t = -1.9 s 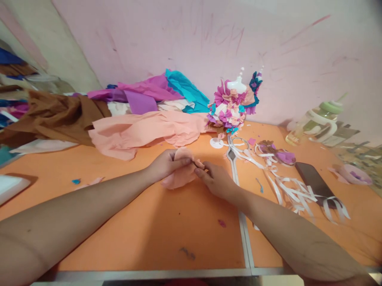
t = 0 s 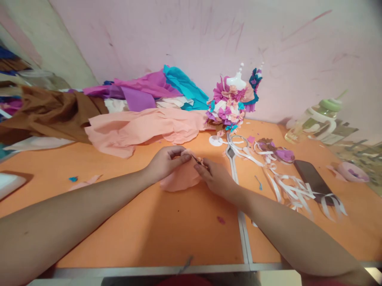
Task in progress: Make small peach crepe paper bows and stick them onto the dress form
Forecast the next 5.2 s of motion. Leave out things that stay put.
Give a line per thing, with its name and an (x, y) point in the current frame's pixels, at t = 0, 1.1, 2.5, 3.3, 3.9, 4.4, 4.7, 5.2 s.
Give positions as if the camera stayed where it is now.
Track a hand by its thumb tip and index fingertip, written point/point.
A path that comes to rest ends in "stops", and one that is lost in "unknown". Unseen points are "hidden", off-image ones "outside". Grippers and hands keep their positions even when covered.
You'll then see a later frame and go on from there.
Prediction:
small peach crepe paper piece: (181, 172) (181, 180) (191, 161) (198, 159) (197, 157) (198, 157) (199, 158) (198, 161)
yellow and black thread snips: (200, 162) (198, 162) (213, 155) (223, 155) stops
left hand: (192, 157)/(192, 159) (195, 165)/(196, 164) (186, 151)/(185, 147) (186, 172)/(183, 172) (190, 170)/(194, 171) stops
right hand: (196, 166)/(204, 174) (196, 167)/(204, 174) (212, 160)/(211, 154) (206, 170)/(203, 171) stops

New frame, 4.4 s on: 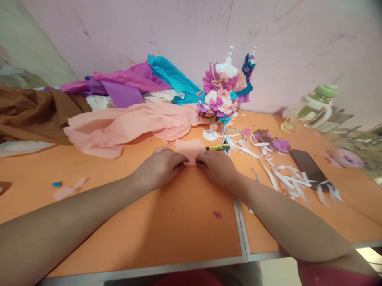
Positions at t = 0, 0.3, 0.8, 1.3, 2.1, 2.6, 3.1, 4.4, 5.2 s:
small peach crepe paper piece: (191, 153) (192, 153) (191, 156) (190, 158) (190, 164) (189, 166) (190, 162) (196, 167) (190, 160)
right hand: (201, 164)/(199, 163) (200, 164)/(198, 165) (200, 163)/(199, 164) (200, 163)/(198, 165) (200, 163)/(199, 164) (192, 166)/(194, 165) (204, 162)/(203, 162) (196, 153)/(196, 159) (194, 162)/(195, 146)

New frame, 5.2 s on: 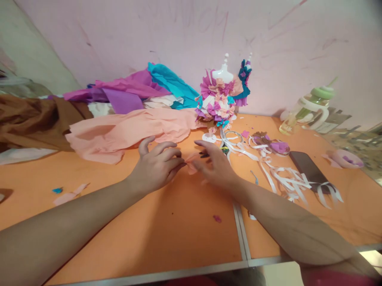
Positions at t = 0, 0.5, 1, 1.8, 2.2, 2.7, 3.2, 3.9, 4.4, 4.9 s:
small peach crepe paper piece: (189, 163) (190, 166) (191, 190) (186, 189) stops
thin white tape roll: (232, 137) (232, 137) (232, 138) (194, 152) (187, 150) (177, 147) (187, 156) (180, 153) (185, 159) (161, 133)
left hand: (181, 162)/(181, 162) (184, 165)/(184, 167) (186, 188)/(197, 182) (183, 167)/(179, 145) (183, 166)/(190, 156) (180, 158)/(182, 161) (185, 164)/(188, 164) (184, 160)/(184, 158) (186, 170)/(189, 170) (167, 143)/(168, 139)
right hand: (192, 165)/(193, 150) (195, 166)/(195, 165) (235, 142)/(236, 142) (200, 166)/(197, 165) (195, 166)/(191, 165) (201, 157)/(193, 148) (203, 155)/(200, 152) (195, 173)/(192, 173) (209, 150)/(216, 133) (211, 151)/(205, 145)

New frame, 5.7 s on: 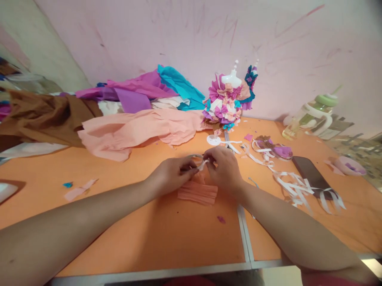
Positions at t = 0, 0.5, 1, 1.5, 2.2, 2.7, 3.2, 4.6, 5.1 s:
yellow and black thread snips: (223, 154) (223, 154) (223, 154) (223, 154) (223, 154) (223, 154) hidden (219, 153) (208, 166)
thin white tape roll: (196, 163) (183, 156) (188, 151) (189, 149) (190, 150) (195, 155) (195, 154) (186, 152) (183, 149)
left hand: (197, 168)/(196, 168) (191, 161)/(189, 164) (190, 155)/(189, 158) (193, 158)/(193, 142) (196, 162)/(197, 147) (196, 167)/(195, 147) (194, 169)/(197, 154) (187, 155)/(192, 147) (184, 152)/(187, 142)
right hand: (210, 161)/(205, 159) (204, 164)/(204, 161) (198, 169)/(192, 165) (201, 167)/(196, 161) (201, 167)/(193, 162) (201, 168)/(198, 164) (208, 158)/(208, 158) (222, 154)/(218, 152) (203, 166)/(200, 161)

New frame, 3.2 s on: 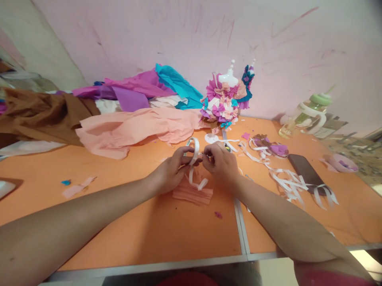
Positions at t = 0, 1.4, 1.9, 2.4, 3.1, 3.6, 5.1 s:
yellow and black thread snips: hidden (216, 151) (205, 162) (203, 161) (199, 159) (199, 161) (209, 160)
thin white tape roll: (193, 151) (184, 150) (181, 146) (186, 149) (187, 150) (188, 151) hidden
left hand: (192, 166)/(195, 151) (185, 152)/(190, 145) (182, 149)/(185, 140) (187, 155)/(183, 134) (186, 156)/(182, 133) (189, 160)/(185, 135) unknown
right hand: (205, 155)/(206, 155) (220, 151)/(216, 149) (201, 162)/(198, 159) unknown

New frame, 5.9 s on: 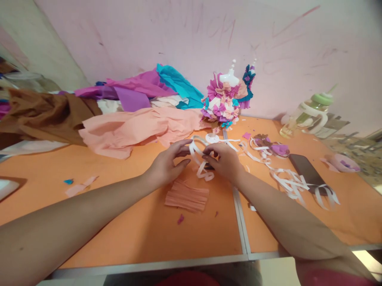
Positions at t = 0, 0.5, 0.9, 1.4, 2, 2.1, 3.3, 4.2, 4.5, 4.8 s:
small peach crepe paper piece: (187, 196) (187, 196) (187, 196) (187, 196) (187, 196) (187, 196) (190, 178) (201, 193) (202, 190) (201, 187)
thin white tape roll: (199, 149) (238, 146) (242, 151) stops
left hand: (190, 160)/(191, 141) (193, 194)/(197, 187) (186, 159)/(182, 163) unknown
right hand: (206, 156)/(205, 155) (224, 151)/(224, 148) (198, 168)/(195, 164) (208, 160)/(209, 161) (210, 167)/(205, 164) (209, 168)/(206, 167) (195, 178)/(195, 177) (208, 163)/(206, 164) (209, 162)/(207, 162) (215, 150)/(213, 152)

